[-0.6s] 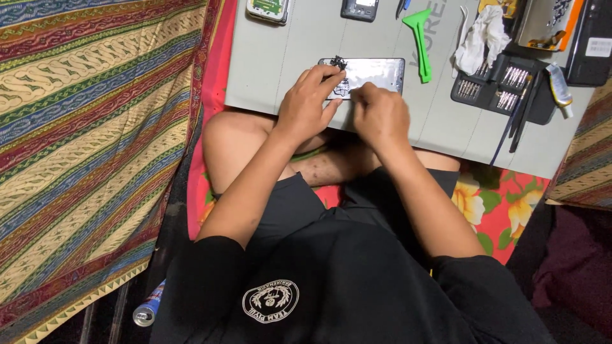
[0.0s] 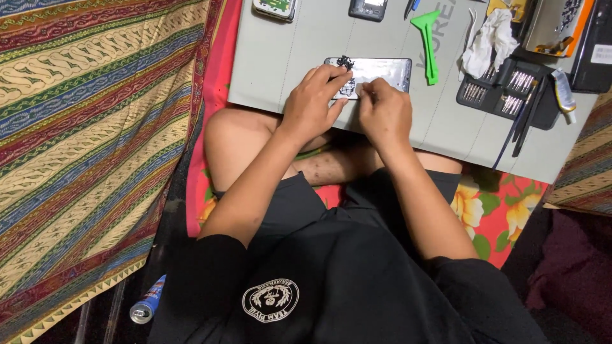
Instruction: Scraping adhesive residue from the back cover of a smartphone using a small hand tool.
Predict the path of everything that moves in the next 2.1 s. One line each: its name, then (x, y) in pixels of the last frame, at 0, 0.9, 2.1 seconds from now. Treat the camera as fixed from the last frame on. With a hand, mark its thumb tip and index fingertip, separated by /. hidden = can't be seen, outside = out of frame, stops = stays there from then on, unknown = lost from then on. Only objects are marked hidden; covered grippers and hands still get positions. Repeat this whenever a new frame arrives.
right hand: (365, 95)/(365, 90) (366, 92)/(364, 88) (365, 80)/(367, 78)

